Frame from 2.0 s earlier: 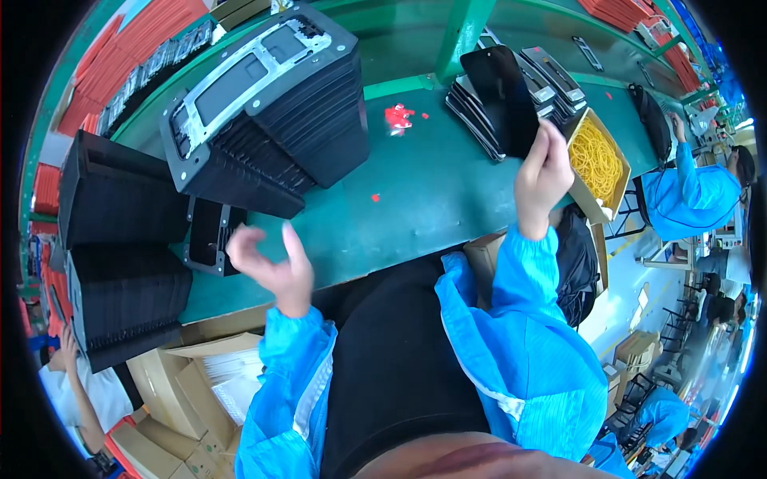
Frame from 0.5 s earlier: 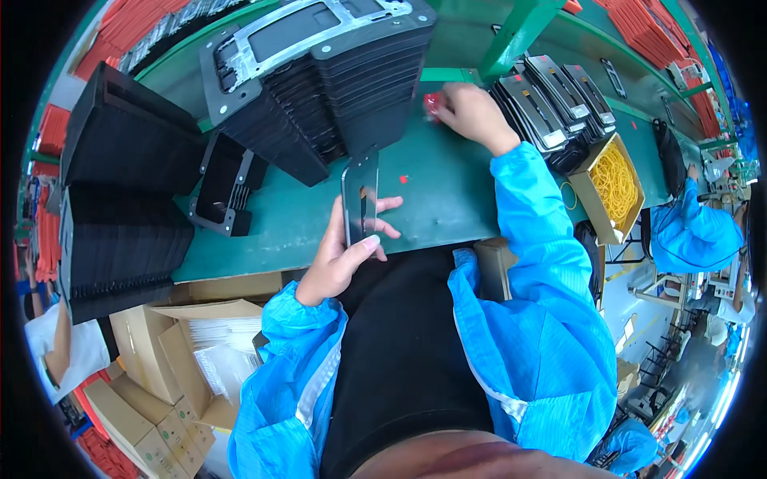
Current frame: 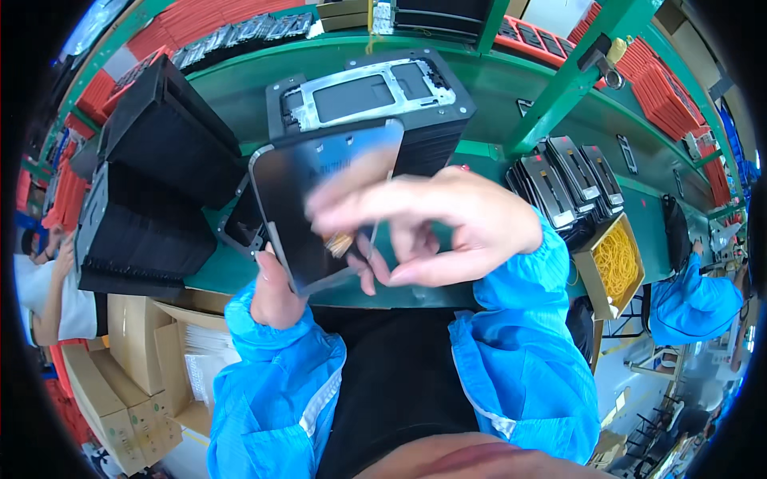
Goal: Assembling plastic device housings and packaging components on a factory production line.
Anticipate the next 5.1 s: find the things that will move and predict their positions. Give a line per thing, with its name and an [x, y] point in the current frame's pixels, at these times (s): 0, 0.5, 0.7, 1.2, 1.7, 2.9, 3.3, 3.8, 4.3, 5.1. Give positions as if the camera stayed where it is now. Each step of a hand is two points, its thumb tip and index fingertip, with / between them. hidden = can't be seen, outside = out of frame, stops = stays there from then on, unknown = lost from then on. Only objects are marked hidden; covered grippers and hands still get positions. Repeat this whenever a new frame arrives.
black phone screen panel: [321, 201] [354, 68] [374, 72] [376, 81] [368, 90] [356, 98] [356, 98] [288, 72] [253, 197] hidden
black plastic fixture tray: [369, 101] [369, 101] [369, 101] [369, 101] [369, 101] [369, 101] [369, 101] [291, 74] [256, 202] hidden
silver phone mid-frame: hidden hidden hidden [502, 110] [502, 110] [502, 110] [502, 110] [502, 110] [502, 110] [453, 97]
thin pry tool on yellow rubber-band tether: hidden hidden hidden hidden hidden [468, 109] [372, 149] [479, 76] [488, 40] [301, 73]
left hand: [242, 262]/[346, 180] [331, 111]/[297, 15] [357, 106]/[343, 20] [369, 117]/[354, 16] [351, 116]/[341, 22] [281, 135]/[314, 97] [298, 147]/[314, 104] [234, 117]/[238, 104] [254, 247]/[230, 211] [328, 163]/[266, 69]
right hand: [400, 275]/[351, 220] [508, 77]/[490, 67] [491, 52]/[469, 39] [445, 76]/[427, 34] [440, 79]/[418, 40] [544, 91]/[530, 61] [405, 197]/[393, 176] [536, 103]/[532, 72] [509, 50]/[501, 36] [455, 101]/[460, 96]

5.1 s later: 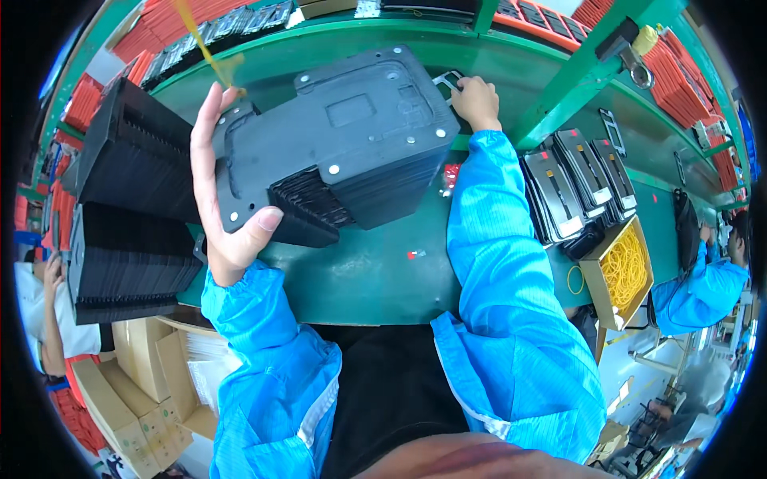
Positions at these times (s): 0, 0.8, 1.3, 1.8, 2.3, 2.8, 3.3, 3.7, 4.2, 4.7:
black phone screen panel: hidden hidden hidden [544, 203] [551, 187] [500, 221] [425, 281] [425, 295] [408, 273] [407, 291]
silver phone mid-frame: [449, 85] [389, 82] [313, 126] [326, 118] stops
left hand: [276, 214]/[209, 90] [301, 200]/[205, 85] [308, 205]/[251, 118] [290, 222]/[238, 165] [405, 307]/[407, 301] [430, 318]/[436, 279] [419, 310]/[418, 256] [419, 312]/[421, 264] [415, 306]/[411, 251] [411, 306]/[406, 260]
right hand: [452, 90]/[457, 83] [438, 58]/[446, 59] [350, 111]/[386, 105] [540, 158]/[542, 138] [542, 213]/[551, 192] [511, 264]/[514, 245] [440, 284]/[430, 265] [439, 275]/[437, 255] [421, 289]/[421, 274] [428, 277]/[422, 269]

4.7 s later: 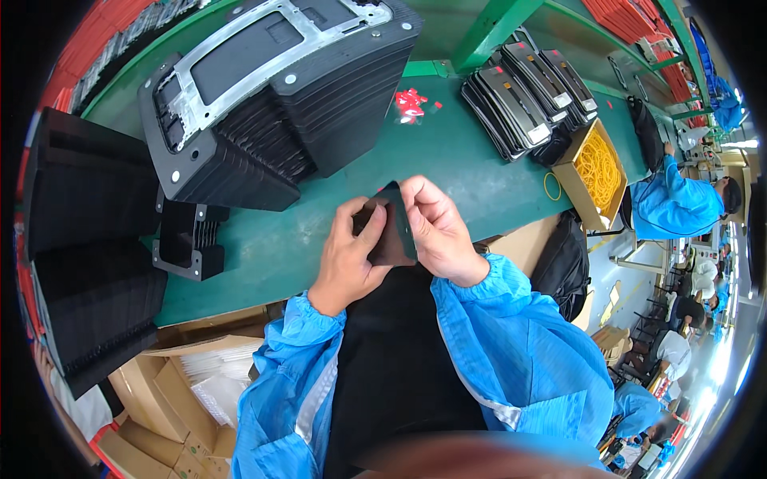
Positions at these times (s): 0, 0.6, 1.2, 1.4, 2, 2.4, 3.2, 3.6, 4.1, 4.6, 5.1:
black phone screen panel: [389, 228] [354, 203] hidden [211, 13] [277, 31] [263, 40] [271, 52] [271, 52] [271, 52] [157, 68] [175, 200]
black plastic fixture tray: [270, 69] [270, 69] [270, 69] [270, 69] [270, 69] [270, 69] [270, 69] [270, 69] [270, 69] [161, 74] [180, 203]
thin pry tool on yellow rubber-band tether: hidden hidden hidden hidden hidden hidden hidden outside [320, 111] outside outside
left hand: [395, 245]/[379, 195] [366, 253]/[362, 187] [77, 411]/[74, 134] [189, 79]/[135, 23] [281, 67]/outside [269, 82]/outside [171, 127]/[172, 83] [167, 137]/[189, 85] [222, 176]/[189, 85] [116, 152]/[121, 128] [154, 263]/[149, 253]
right hand: [410, 204]/[401, 198] [416, 86]/[414, 72] [422, 127]/[348, 81] outside outside [355, 0]/outside outside outside [335, 221]/[344, 188] outside outside

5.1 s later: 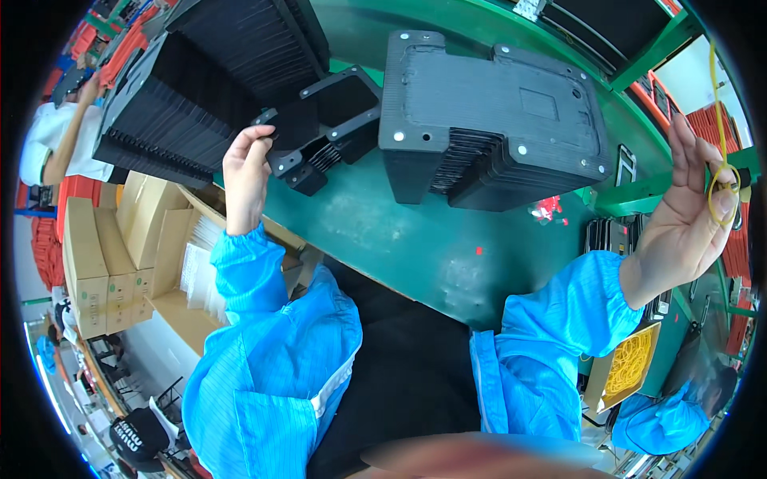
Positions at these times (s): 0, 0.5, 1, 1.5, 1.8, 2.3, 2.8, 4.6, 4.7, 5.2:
black phone screen panel: [324, 113] hidden hidden hidden hidden [299, 130] stops
black phone screen panel: hidden hidden [610, 267] [610, 267] [610, 267] hidden hidden [455, 252] [453, 242] [493, 94]
black plastic fixture tray: [326, 119] hidden hidden hidden hidden [294, 137] stops
silver phone mid-frame: [626, 165] [626, 165] [619, 159] [562, 122] [583, 111] [651, 79] [503, 96] stops
thin pry tool on yellow rubber-band tether: [677, 114] [577, 59] [522, 43] [491, 37] stops
left hand: [264, 139]/[268, 128] [302, 134]/[288, 102] [327, 129]/[331, 99] [335, 131]/[340, 97] [342, 124]/[342, 87] [364, 130]/[329, 30] [446, 173]/[453, 35] [444, 320]/[475, 264] [441, 284]/[478, 255] [305, 185]/[514, 170]
right hand: [728, 198]/[708, 151] [690, 130]/[664, 100] [598, 130]/[614, 132] [561, 117]/[563, 120] [534, 114]/[541, 117] [657, 115]/[650, 113] [547, 119]/[562, 111] [553, 237]/[551, 237] [560, 202]/[566, 199] [508, 313]/[467, 272]

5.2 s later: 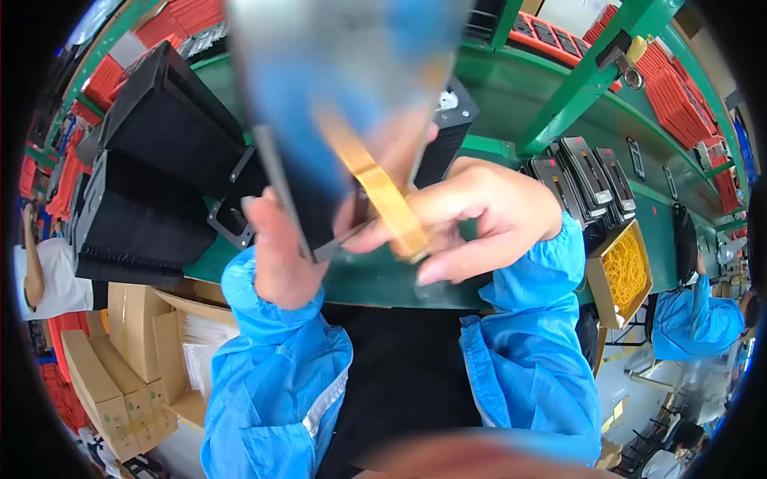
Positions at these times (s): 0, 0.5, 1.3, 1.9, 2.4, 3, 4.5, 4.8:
black phone screen panel: [348, 102] [366, 79] [373, 91] [368, 100] [368, 100] [368, 100] [236, 154] [247, 181]
black plastic fixture tray: [453, 108] [453, 108] [453, 108] [453, 108] [453, 108] [453, 108] [236, 162] [251, 185]
thin pry tool on yellow rubber-band tether: [370, 56] [370, 56] [370, 56] [370, 56] [370, 56] [535, 27] [558, 52] [339, 76]
left hand: [224, 201]/[379, 145] [363, 107]/[335, 20] [365, 123]/[349, 23] [293, 143]/[307, 93] [293, 141]/[310, 95] [287, 139]/[315, 101] [222, 183]/[205, 171] [249, 231]/[228, 204]
right hand: [434, 256]/[382, 238] [502, 59]/[477, 55] [441, 86]/[428, 44] [445, 59]/[438, 34] [425, 30]/[382, 33] [533, 30]/[506, 13] [588, 65]/[571, 44] [525, 139]/[520, 109]

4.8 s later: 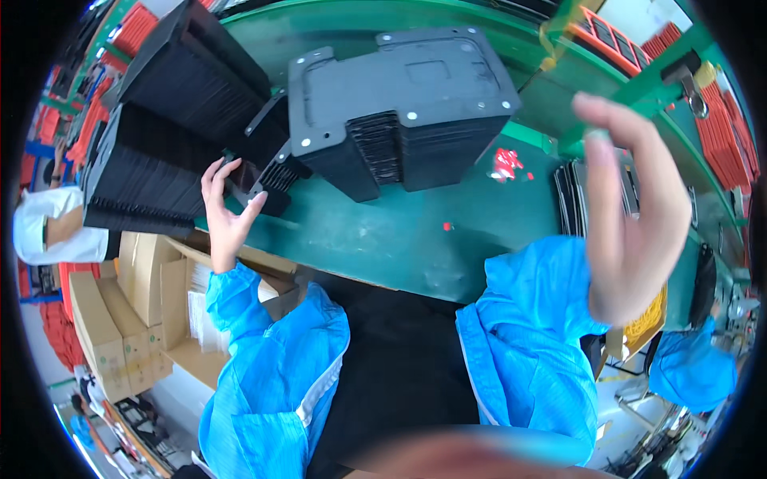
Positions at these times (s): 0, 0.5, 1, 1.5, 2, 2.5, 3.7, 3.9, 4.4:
clear plastic water bottle with red label: hidden hidden hidden hidden hidden hidden [369, 334] [367, 316] outside
white bottle cap: hidden hidden hidden hidden hidden hidden [447, 363] [528, 370] hidden
left hand: [260, 195]/[240, 166] [256, 196]/[234, 163] [255, 187]/[226, 148] [351, 133]/[338, 42] [352, 131]/[344, 45] [348, 129]/[339, 44] [326, 364]/[386, 344] [316, 367]/[382, 330] unknown
right hand: [572, 144]/[570, 106] [430, 245]/[449, 225] [554, 229]/[596, 306] unknown

